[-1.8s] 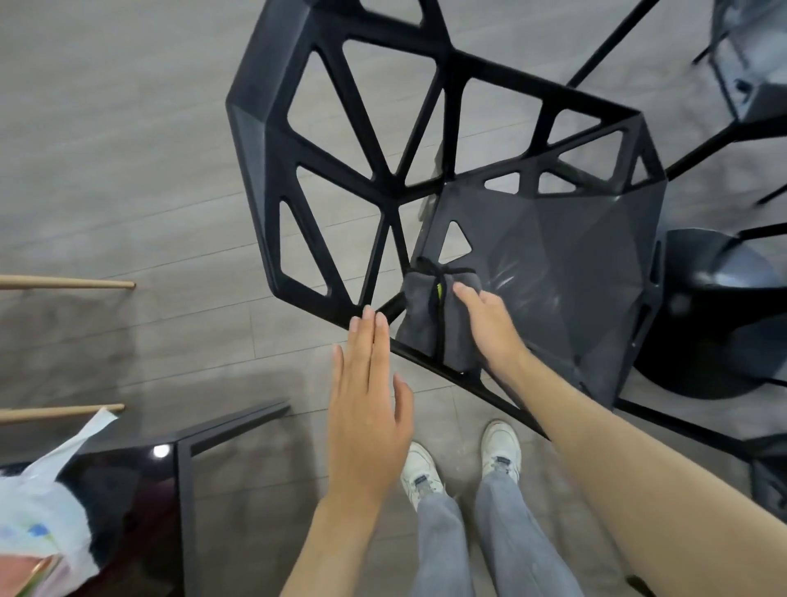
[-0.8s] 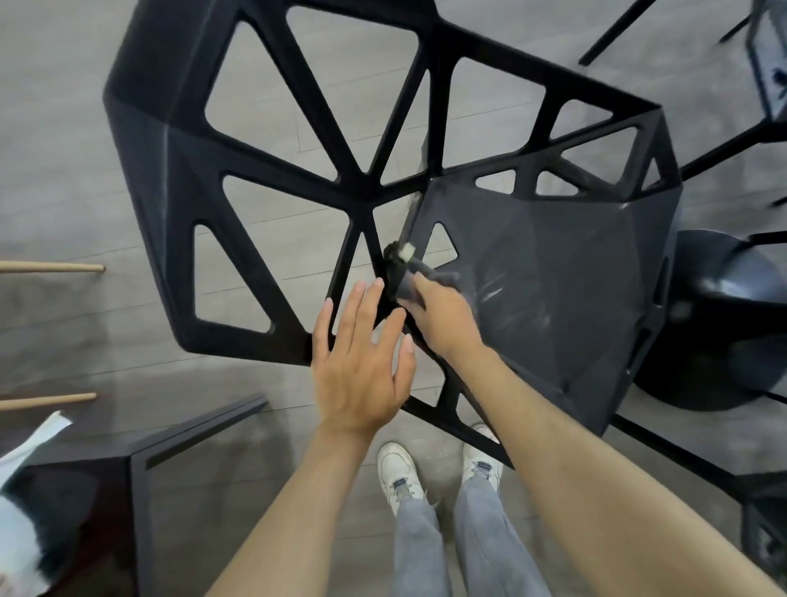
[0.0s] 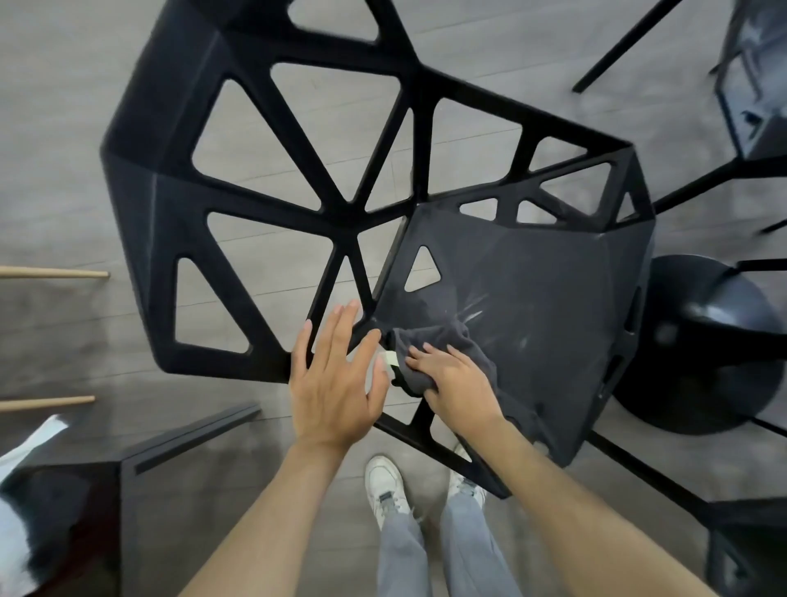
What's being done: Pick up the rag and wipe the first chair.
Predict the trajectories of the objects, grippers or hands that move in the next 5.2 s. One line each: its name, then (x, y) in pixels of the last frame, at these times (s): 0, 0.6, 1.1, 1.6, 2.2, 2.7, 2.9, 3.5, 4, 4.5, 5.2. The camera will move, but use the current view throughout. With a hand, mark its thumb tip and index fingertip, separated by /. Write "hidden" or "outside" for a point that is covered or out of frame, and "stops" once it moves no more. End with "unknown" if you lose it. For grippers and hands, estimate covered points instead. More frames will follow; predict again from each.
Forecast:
dark grey rag: (440, 347) (424, 337) (463, 368) (438, 350) (484, 375) (559, 427) (541, 410) (519, 420) (541, 410) (454, 410) (541, 405)
left hand: (373, 352)/(367, 325) (371, 353)/(369, 326) (368, 354)/(366, 330) (365, 354)/(364, 329) (372, 353)/(365, 333) (378, 348)/(363, 328) (419, 365)/(416, 341) (419, 362)/(407, 349) (419, 362)/(407, 351) (419, 363)/(409, 353) (419, 365)/(409, 342)
right hand: (427, 381)/(408, 350) (407, 368)/(385, 343) (448, 406)/(429, 374) (425, 378)/(409, 349) (480, 399)/(465, 370) (568, 475)/(547, 448) (531, 435)/(528, 416) (522, 438)/(530, 422) (532, 421)/(548, 418) (449, 423)/(454, 401) (559, 431)/(545, 404)

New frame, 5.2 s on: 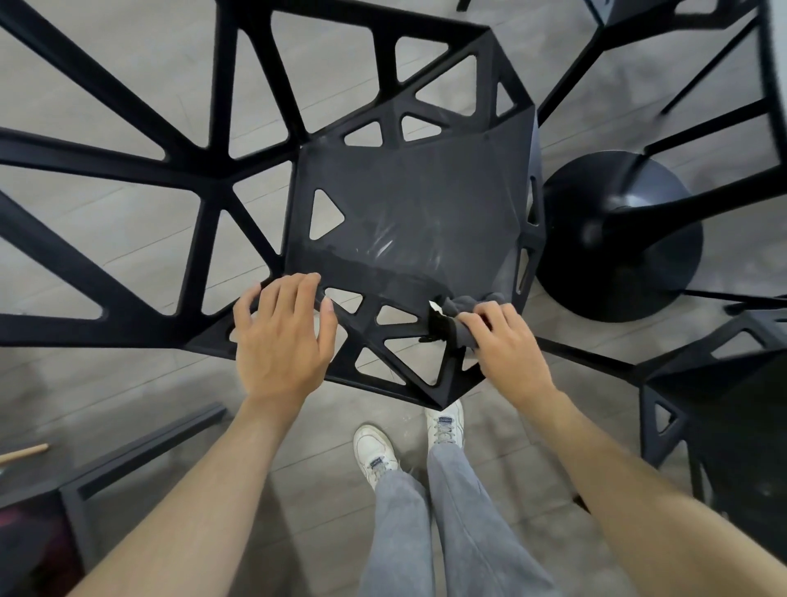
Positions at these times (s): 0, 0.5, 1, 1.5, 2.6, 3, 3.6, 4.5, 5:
dark grey rag: (465, 315) (484, 207) (450, 255) (409, 272) (384, 149) (349, 274) (339, 218) (302, 219) (313, 165)
left hand: (317, 298)/(307, 279) (317, 301)/(310, 284) (314, 301)/(308, 285) (315, 303)/(309, 288) (311, 311)/(314, 298) (310, 310)/(315, 298) (311, 313)/(316, 300) (317, 318)/(315, 290) (319, 319)/(320, 301)
right hand: (486, 334)/(469, 314) (490, 236)/(486, 215) (462, 277)/(449, 254) (420, 302)/(415, 277) (402, 176)/(395, 153) (360, 301)/(351, 280) (350, 244)/(343, 224) (317, 238)/(300, 220) (322, 194)/(308, 174)

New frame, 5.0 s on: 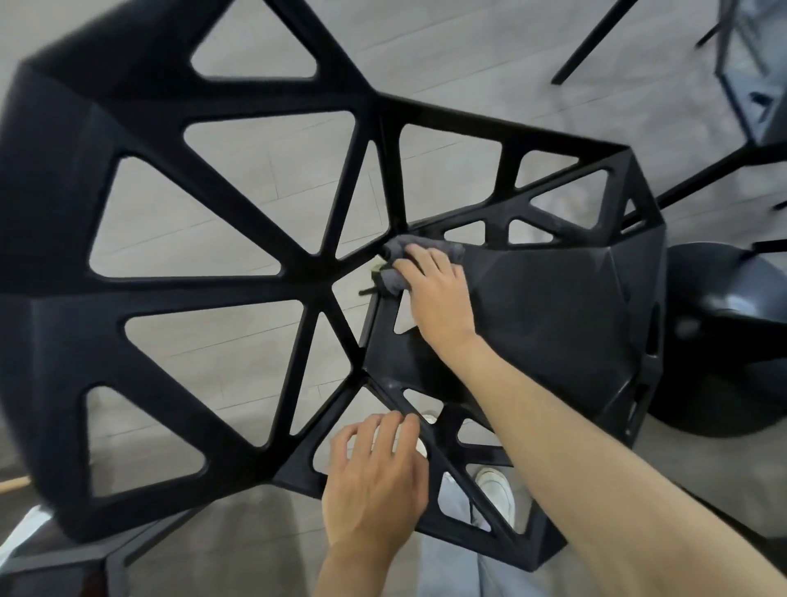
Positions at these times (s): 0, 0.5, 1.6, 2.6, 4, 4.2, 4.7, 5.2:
dark grey rag: (408, 259) (435, 360) (645, 383) (660, 244) (636, 436) (643, 486) (511, 431) (412, 131)
black geometric lattice chair: (374, 302) (374, 302) (374, 302) (374, 302) (374, 302) (374, 302) (374, 302) (382, 323)
left hand: (408, 451)/(409, 425) (402, 441)/(403, 418) (410, 441)/(396, 428) (513, 292)/(525, 256) (526, 372)/(521, 332) (503, 369)/(505, 319) (286, 54)/outside outside/(315, 13)
right hand: (414, 288)/(403, 267) (452, 417)/(421, 394) (614, 422)/(643, 380) (640, 275)/(669, 236) (620, 482)/(622, 434) (643, 520)/(645, 472) (497, 434)/(501, 419) (401, 149)/(412, 127)

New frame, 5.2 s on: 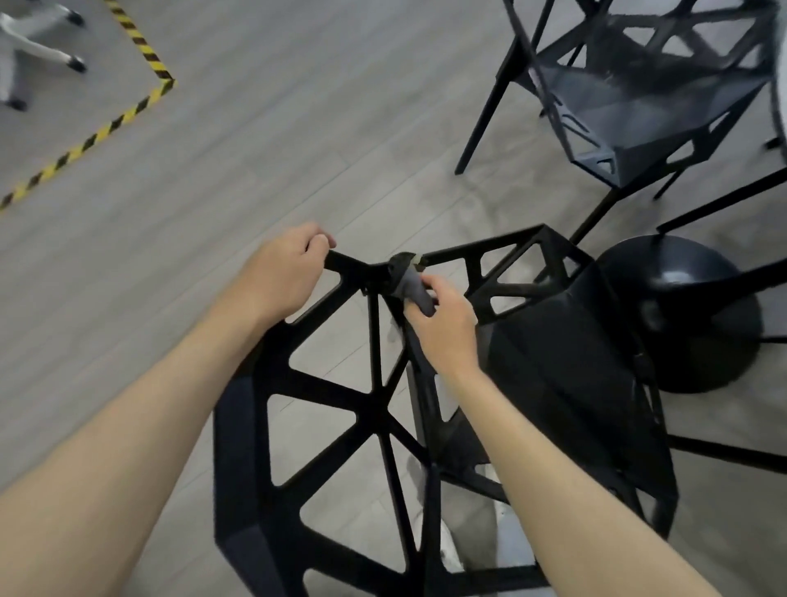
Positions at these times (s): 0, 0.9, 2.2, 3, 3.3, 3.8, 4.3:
dark grey rag: (412, 286) (414, 322) (410, 267) (528, 253) (510, 261) (501, 268) (481, 297)
left hand: (316, 237)/(335, 251) (323, 238)/(335, 258) (325, 243)/(328, 257) (334, 249)/(327, 254) (335, 254)/(328, 255) (344, 249)/(332, 255) (347, 252)/(332, 256)
right hand: (410, 300)/(410, 282) (408, 334)/(409, 313) (396, 276)/(409, 242) (539, 240)/(551, 226) (514, 254)/(516, 250) (507, 261)/(515, 254) (482, 296)/(484, 288)

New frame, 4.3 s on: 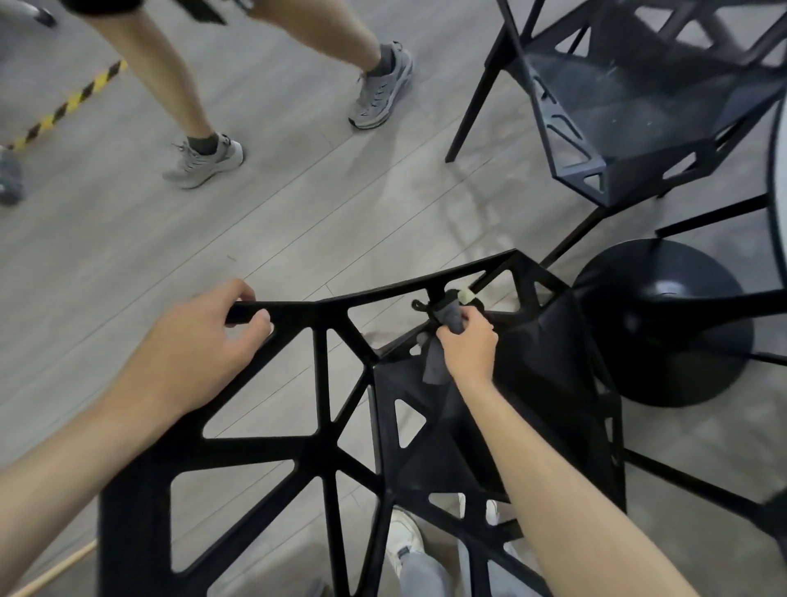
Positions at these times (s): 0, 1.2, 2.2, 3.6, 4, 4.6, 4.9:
dark grey rag: (443, 327) (401, 357) (514, 302) (512, 268) (543, 299) (501, 273) (472, 285)
right hand: (443, 327)/(447, 317) (398, 387)/(389, 365) (507, 315)/(518, 294) (507, 266)/(523, 252) (535, 296)/(554, 283) (501, 265)/(523, 253) (465, 283)/(482, 278)

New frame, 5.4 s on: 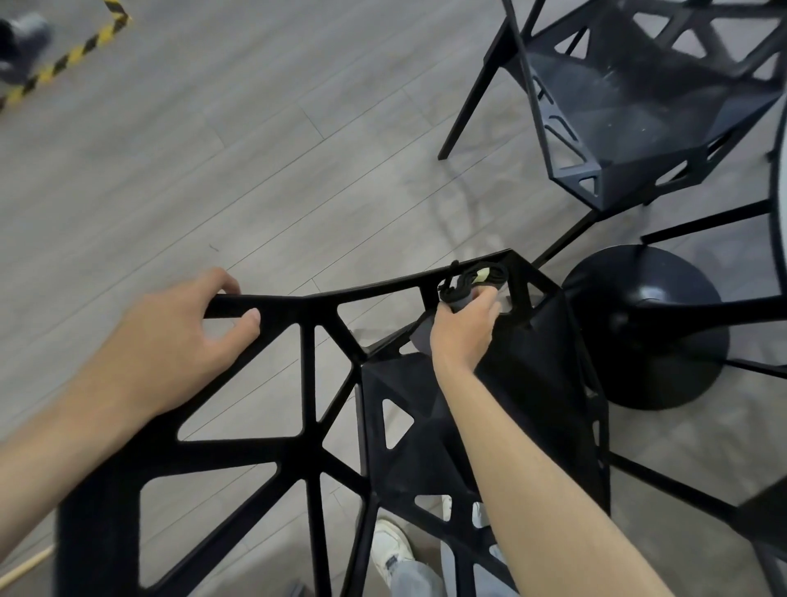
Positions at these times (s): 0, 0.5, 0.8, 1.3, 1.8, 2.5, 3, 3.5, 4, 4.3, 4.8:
dark grey rag: (457, 295) (418, 299) (425, 311) (400, 305) (365, 360) (379, 392) (502, 524) outside outside outside outside
black geometric lattice chair: (366, 428) (360, 424) (361, 424) (359, 427) (359, 425) (355, 432) (356, 488) (358, 571) (353, 556) (373, 534) outside
left hand: (255, 310)/(241, 300) (254, 309)/(242, 299) (255, 309)/(243, 299) (255, 309)/(241, 299) (255, 308)/(242, 298) (254, 309)/(243, 299) (250, 308)/(244, 278) (132, 460)/(113, 379) (90, 434)/(119, 374) (112, 438)/(132, 381) (218, 564)/(180, 492)
right hand: (445, 300)/(467, 294) (417, 289)/(434, 277) (423, 301)/(437, 293) (387, 300)/(404, 291) (361, 385)/(363, 360) (363, 421)/(367, 383) (517, 546)/(502, 517) outside outside outside outside

